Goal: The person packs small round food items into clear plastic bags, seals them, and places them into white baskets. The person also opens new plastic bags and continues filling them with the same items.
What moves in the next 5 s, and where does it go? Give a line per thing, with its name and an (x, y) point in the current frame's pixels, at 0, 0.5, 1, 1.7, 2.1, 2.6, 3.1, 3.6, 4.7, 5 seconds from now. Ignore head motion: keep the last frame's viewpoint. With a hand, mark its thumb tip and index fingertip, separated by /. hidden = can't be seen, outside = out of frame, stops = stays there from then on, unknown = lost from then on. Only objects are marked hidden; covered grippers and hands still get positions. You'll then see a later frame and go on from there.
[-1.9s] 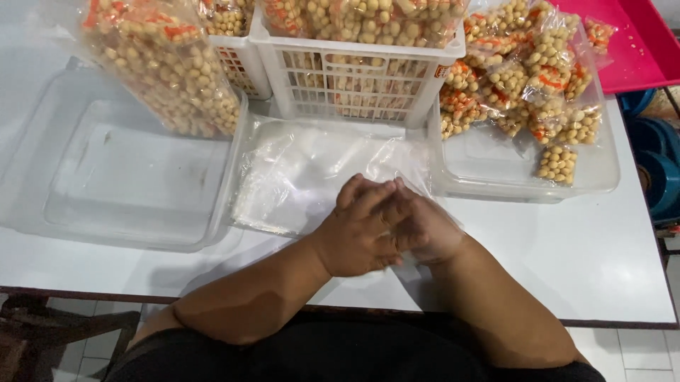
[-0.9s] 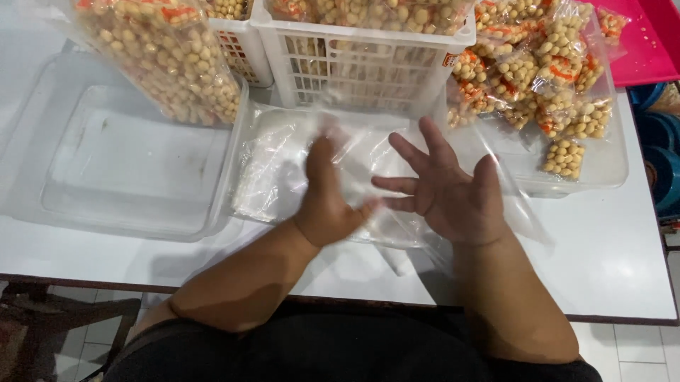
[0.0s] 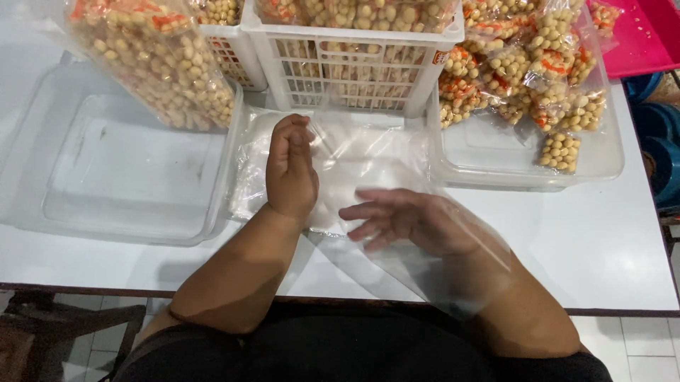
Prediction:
clear plastic bag: (398, 212) (404, 198) (404, 217) (414, 213) (412, 211) (424, 235) (432, 237) (384, 182) (402, 154) (394, 151)
small packet of round snacks: (549, 107) (549, 107) (549, 107) (549, 107) (549, 107) (549, 107) (549, 107) (549, 107) (544, 124) (516, 137)
left hand: (292, 130)/(307, 135) (321, 146)/(316, 120) (318, 147)/(329, 157) (327, 143)/(346, 150) (364, 186)/(341, 128) (394, 248)/(396, 197) (391, 240)/(387, 204) (323, 150)/(322, 146) (309, 126)/(315, 129) (306, 125)/(312, 128)
right hand: (416, 200)/(354, 183) (372, 200)/(365, 176) (370, 219)/(347, 199) (426, 187)/(354, 173) (369, 213)/(369, 155) (369, 202)/(346, 161) (369, 208)/(344, 185) (395, 225)/(366, 195) (555, 99)/(566, 97) (503, 136)/(537, 108)

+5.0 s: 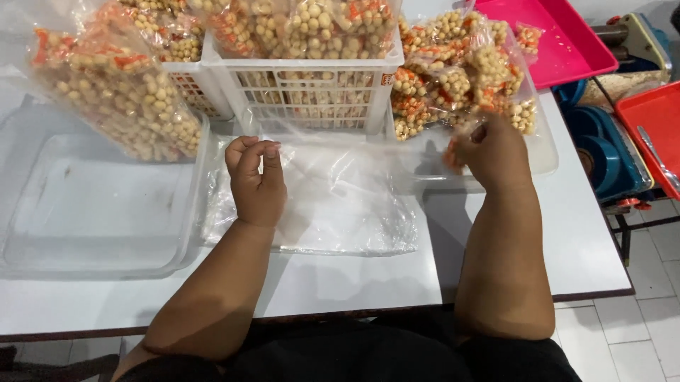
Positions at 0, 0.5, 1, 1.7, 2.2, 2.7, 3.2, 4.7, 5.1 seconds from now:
clear plastic bag: (356, 164) (355, 164) (350, 165) (362, 185) (382, 202) (387, 168) (378, 179) (388, 218) (389, 232)
small packet of round snacks: (463, 143) (456, 131) (425, 167) (402, 197) (349, 203) (381, 159) (350, 186) (339, 192) (332, 188)
left hand: (270, 147)/(277, 149) (270, 148)/(277, 149) (272, 148)/(278, 149) (293, 160)/(294, 157) (312, 175)/(306, 162) (263, 153)/(269, 144) (288, 163)/(303, 149) (311, 173)/(340, 172) (313, 169)/(338, 157)
right hand: (453, 144)/(479, 117) (442, 140)/(454, 120) (416, 192)/(422, 152) (398, 209)/(391, 188) (361, 216)/(350, 189) (377, 172)/(396, 154) (355, 205)/(365, 174) (348, 222)/(348, 197) (328, 216)/(333, 198)

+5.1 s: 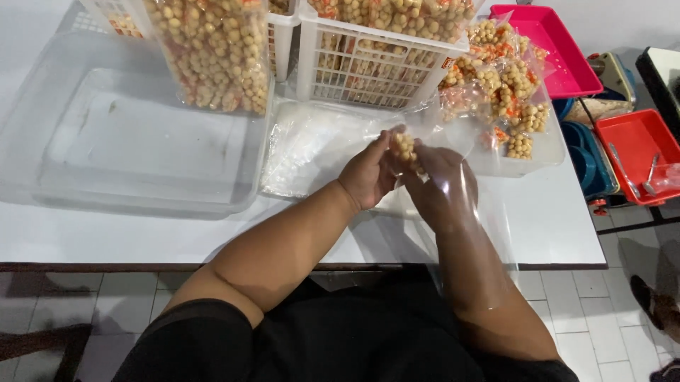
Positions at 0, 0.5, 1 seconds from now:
left hand: (385, 131)/(402, 125) (402, 145)/(414, 152) (406, 143)/(405, 157)
right hand: (398, 173)/(409, 156) (384, 167)/(401, 150) (388, 166)/(404, 143)

